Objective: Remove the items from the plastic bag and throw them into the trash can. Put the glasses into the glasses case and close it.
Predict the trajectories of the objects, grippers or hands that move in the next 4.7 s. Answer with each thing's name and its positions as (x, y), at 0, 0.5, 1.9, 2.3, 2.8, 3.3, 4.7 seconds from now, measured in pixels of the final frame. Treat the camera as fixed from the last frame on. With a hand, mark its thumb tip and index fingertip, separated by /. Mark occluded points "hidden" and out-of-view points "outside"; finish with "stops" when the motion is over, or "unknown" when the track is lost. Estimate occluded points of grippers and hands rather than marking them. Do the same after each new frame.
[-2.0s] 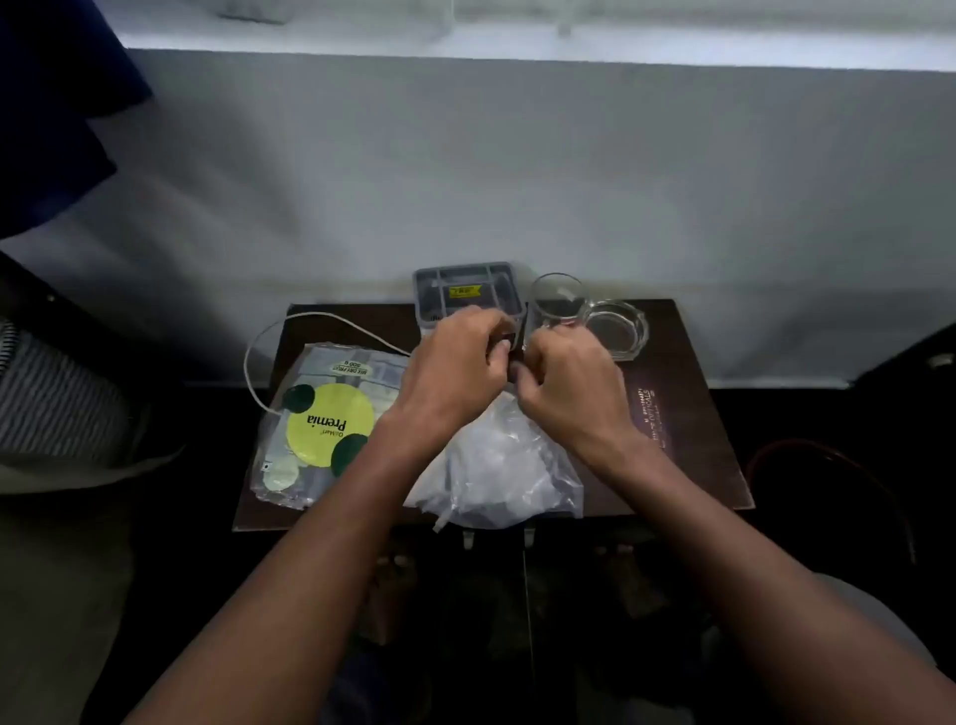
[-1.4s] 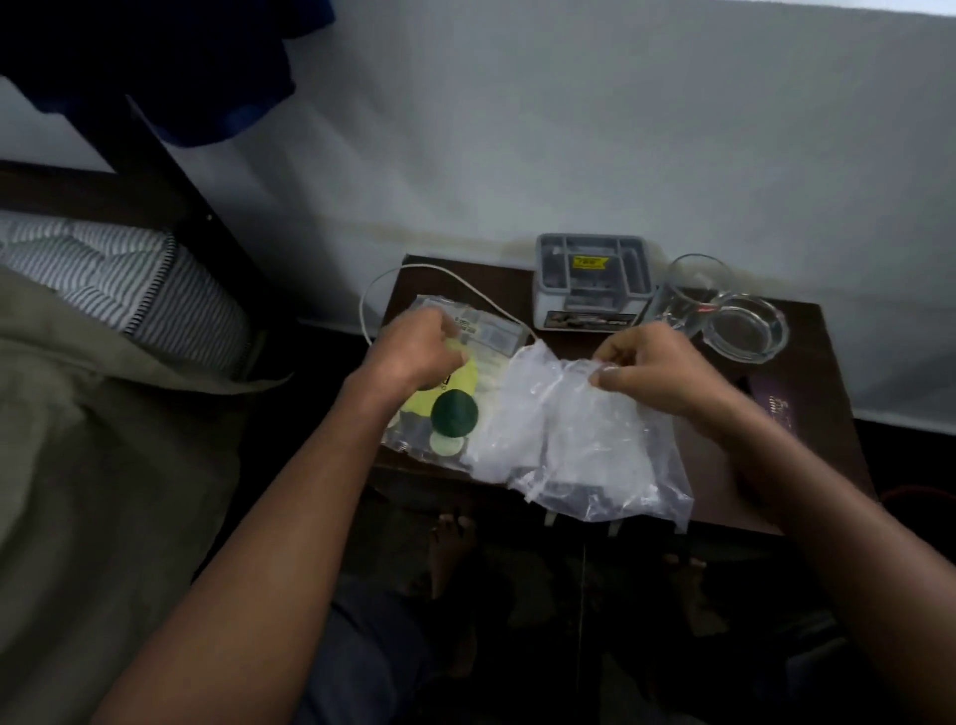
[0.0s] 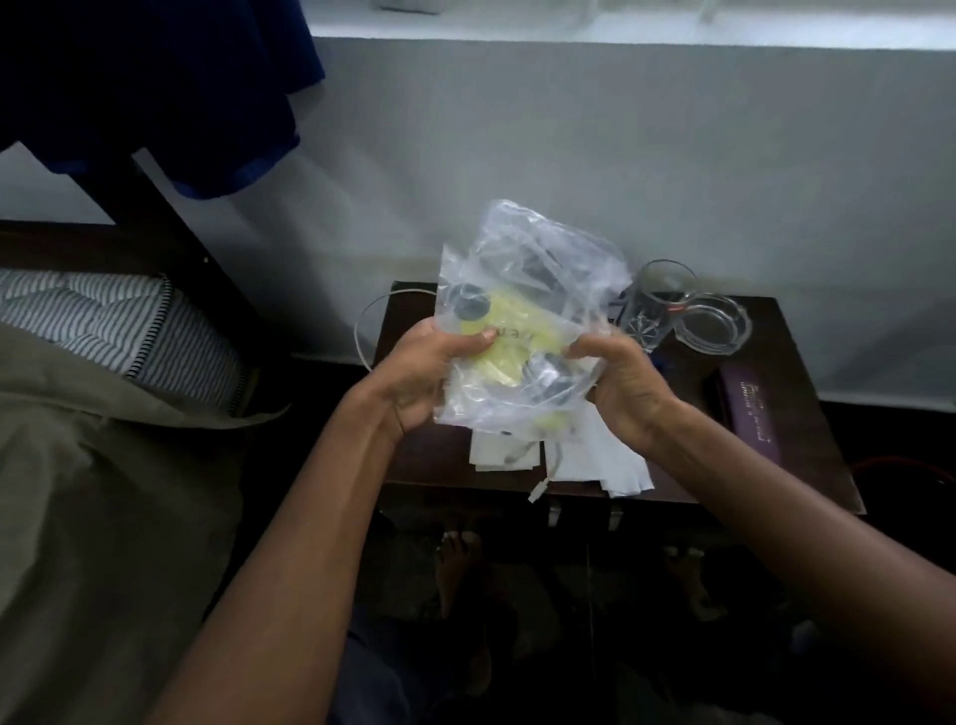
clear and yellow-green printed plastic bags: (523, 326) (653, 337) (910, 540) (885, 537) stops
purple glasses case: (750, 411) (750, 411) (750, 411) (750, 411) (750, 411) (750, 411) (680, 387)
left hand: (497, 347)/(499, 334) (580, 360)/(623, 323) (944, 530)/(929, 511) outside (930, 429)/(914, 435) (738, 366)/(730, 365) (689, 341)/(686, 352)
right hand: (562, 361)/(557, 340) (704, 357)/(696, 333) outside outside (905, 466)/(901, 468) (722, 398)/(762, 355) (663, 413)/(661, 335)

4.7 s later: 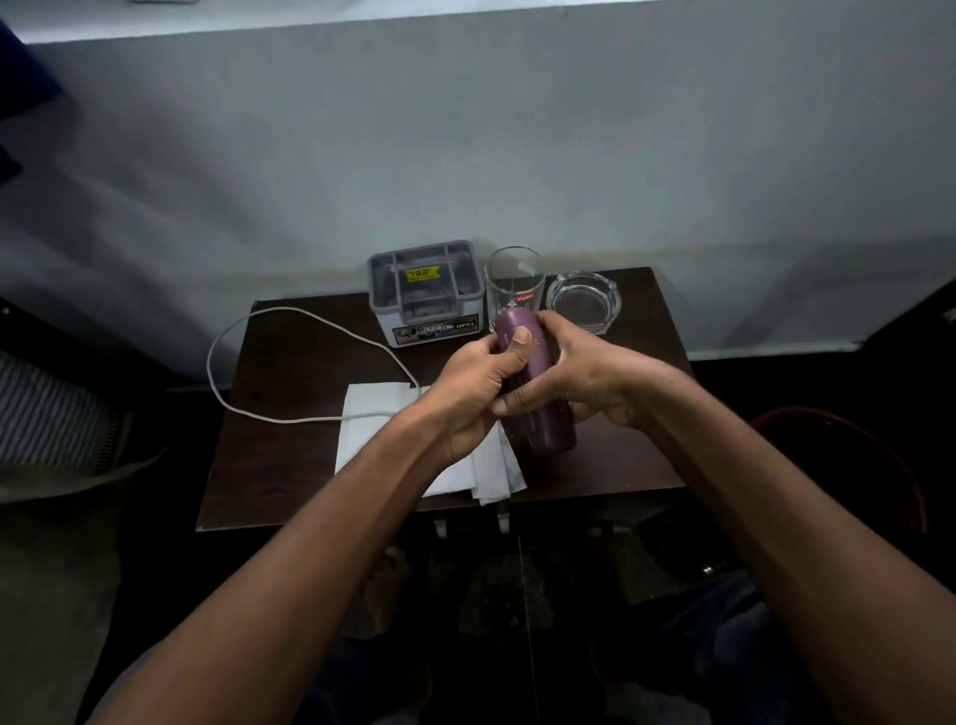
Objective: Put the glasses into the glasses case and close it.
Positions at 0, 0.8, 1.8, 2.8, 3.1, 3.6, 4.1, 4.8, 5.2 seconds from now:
purple glasses case: (536, 380) (507, 388) (480, 359) (411, 359) (423, 362) (495, 412) (490, 401) (491, 395) (481, 393)
blue-framed glasses: hidden hidden hidden (499, 357) (528, 347) (479, 385) (484, 406) (495, 415) (495, 415)
left hand: (526, 334)/(536, 343) (535, 347)/(525, 356) (456, 367)/(459, 333) (360, 396)/(376, 335) (371, 400)/(379, 351) (462, 415)/(446, 357) (461, 421)/(462, 378) (464, 430)/(462, 388) (468, 430)/(462, 395)
right hand: (498, 416)/(507, 329) (517, 394)/(515, 339) (511, 366)/(487, 332) (526, 350)/(514, 348) (535, 352)/(519, 341) (500, 385)/(478, 375) (491, 407)/(477, 398) (511, 373)/(499, 334) (490, 403)/(489, 404)

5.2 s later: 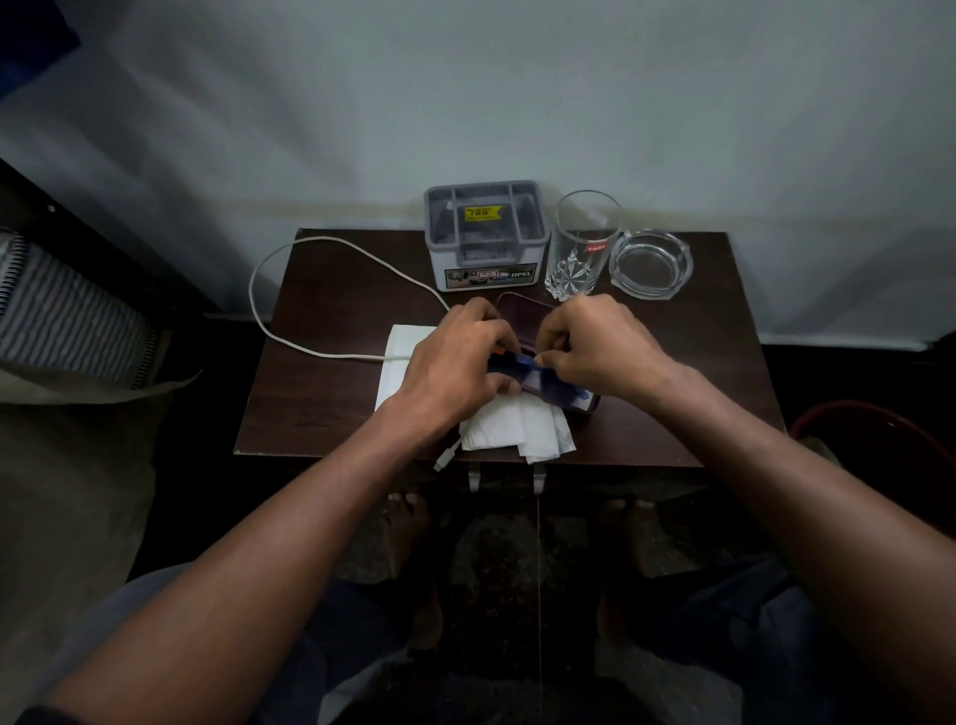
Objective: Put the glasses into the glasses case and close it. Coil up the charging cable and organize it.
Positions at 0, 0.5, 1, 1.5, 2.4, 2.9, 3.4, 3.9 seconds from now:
purple glasses case: (535, 347) (544, 347) (526, 350) (543, 321) (608, 331) (616, 349) stops
white charging cable: (302, 351) (302, 351) (302, 351) (302, 351) (302, 351) (302, 351) (307, 352) (323, 352)
left hand: (516, 384)/(513, 347) (520, 382)/(510, 337) (528, 359)/(498, 317) (526, 325)/(522, 294) (497, 331)/(498, 330) (400, 344)/(435, 328) (407, 363)/(420, 340) (410, 337)/(413, 311)
right hand: (544, 358)/(543, 360) (547, 342)/(573, 301) (559, 379)/(543, 334) (557, 341)/(558, 321) (593, 360)/(634, 294) (486, 369)/(455, 358) (470, 385)/(450, 383) (466, 392)/(451, 342)

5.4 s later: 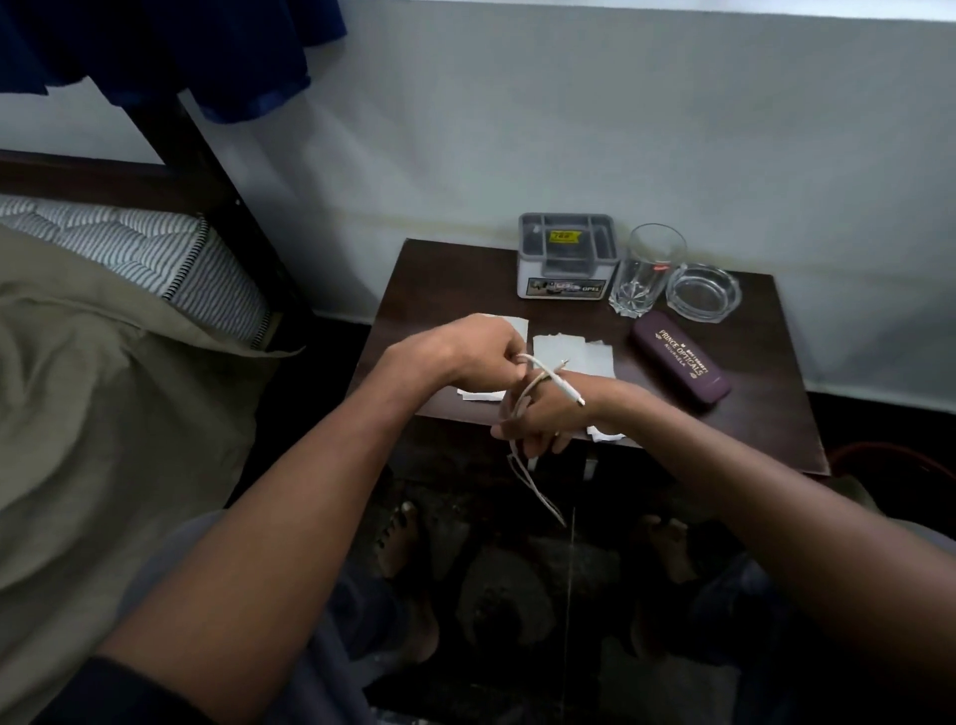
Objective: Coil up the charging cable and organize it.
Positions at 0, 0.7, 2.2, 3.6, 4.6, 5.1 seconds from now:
white charging cable: (518, 433) (508, 437) (552, 431) (524, 372) (516, 366) (538, 319)
left hand: (503, 366)/(512, 384) (510, 366)/(521, 390) (541, 230)/(567, 252) (515, 219)/(534, 245) (507, 235)/(523, 260) (545, 295)/(537, 310)
right hand: (493, 430)/(515, 433) (525, 378)/(536, 378) (505, 341)/(512, 370) (505, 379)/(507, 397) (509, 388)/(516, 408) (569, 279)/(576, 319)

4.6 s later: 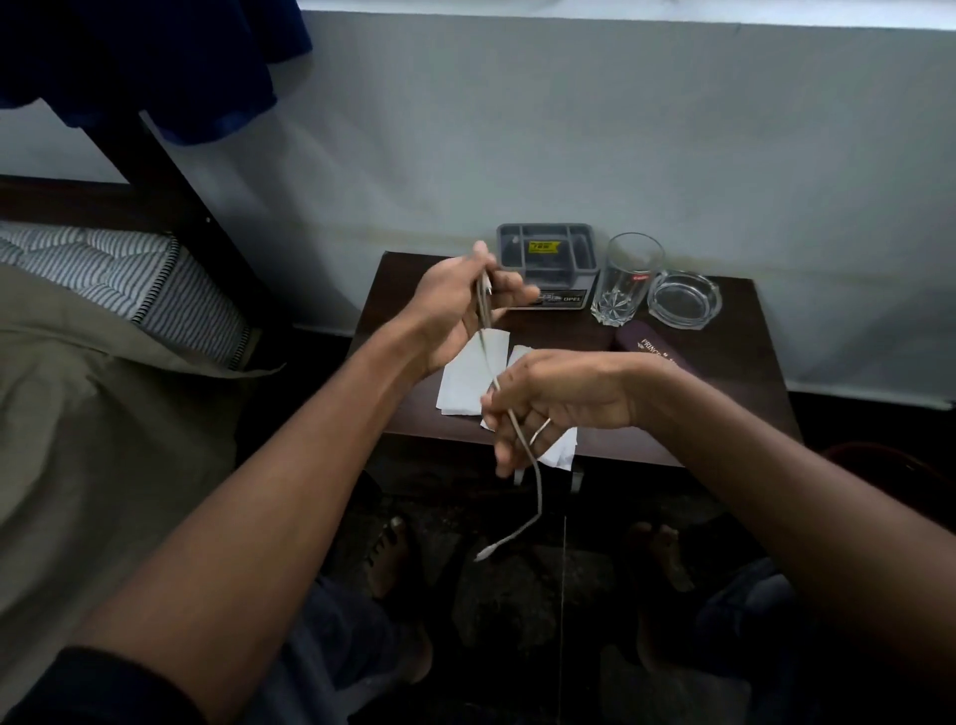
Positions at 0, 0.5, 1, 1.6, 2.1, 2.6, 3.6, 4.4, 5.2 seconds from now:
white charging cable: (496, 383) (517, 335) (478, 279) (520, 342) (513, 307) (514, 318) (543, 329) (539, 310) (528, 314)
left hand: (482, 251)/(498, 276) (521, 312)/(513, 329) (454, 236)/(466, 254) (518, 298)/(528, 327) (496, 237)/(474, 285) (505, 266)/(523, 306) (554, 301)/(541, 323) (516, 287)/(542, 279) (508, 271)/(531, 281)
right hand: (487, 408)/(495, 429) (546, 295)/(554, 335) (495, 355)/(512, 383) (536, 304)/(544, 303) (556, 309)/(544, 322) (532, 293)/(535, 300) (550, 260)/(557, 277) (534, 320)/(530, 313) (539, 318)/(536, 299)

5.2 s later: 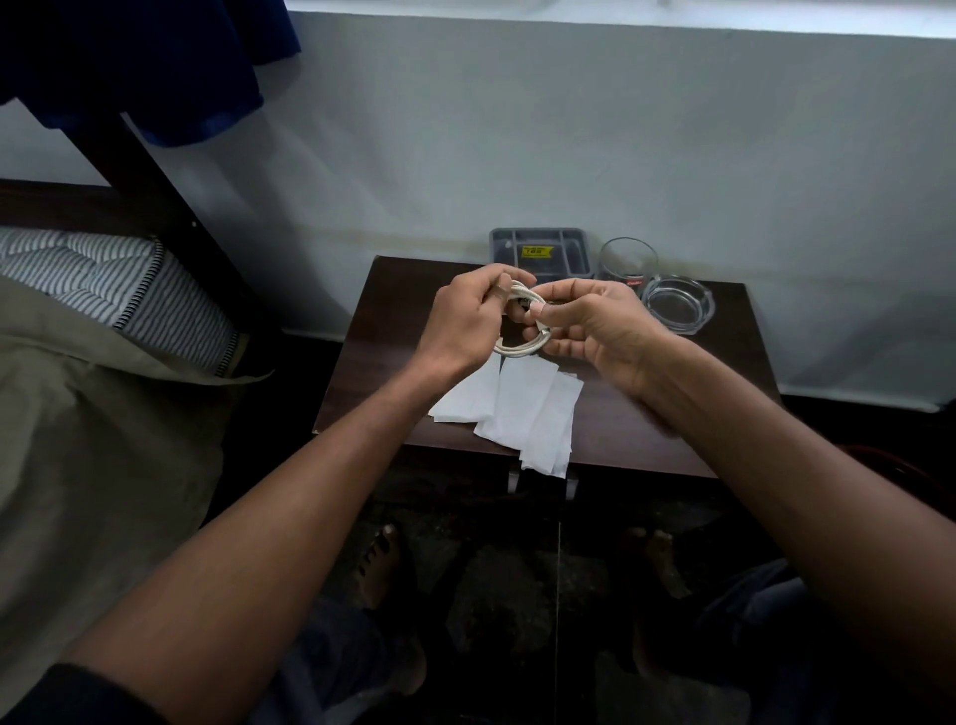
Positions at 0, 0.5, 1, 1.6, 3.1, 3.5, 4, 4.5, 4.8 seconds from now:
white charging cable: (521, 320) (523, 310) (516, 315) (518, 318) (505, 327) (502, 327) (444, 290) stops
left hand: (501, 277)/(524, 287) (492, 274)/(528, 280) (489, 279)/(524, 272) (496, 301)/(524, 262) (495, 282)/(505, 283) (492, 309)/(477, 294) (430, 282)/(431, 291) (429, 296)/(437, 285) (435, 305)/(415, 283)
right hand: (533, 324)/(530, 305) (545, 306)/(532, 294) (541, 308)/(536, 288) (533, 315)/(520, 271) (525, 309)/(504, 318) (531, 317)/(513, 318) (488, 311)/(477, 298) (473, 317)/(445, 301) (479, 323)/(475, 296)

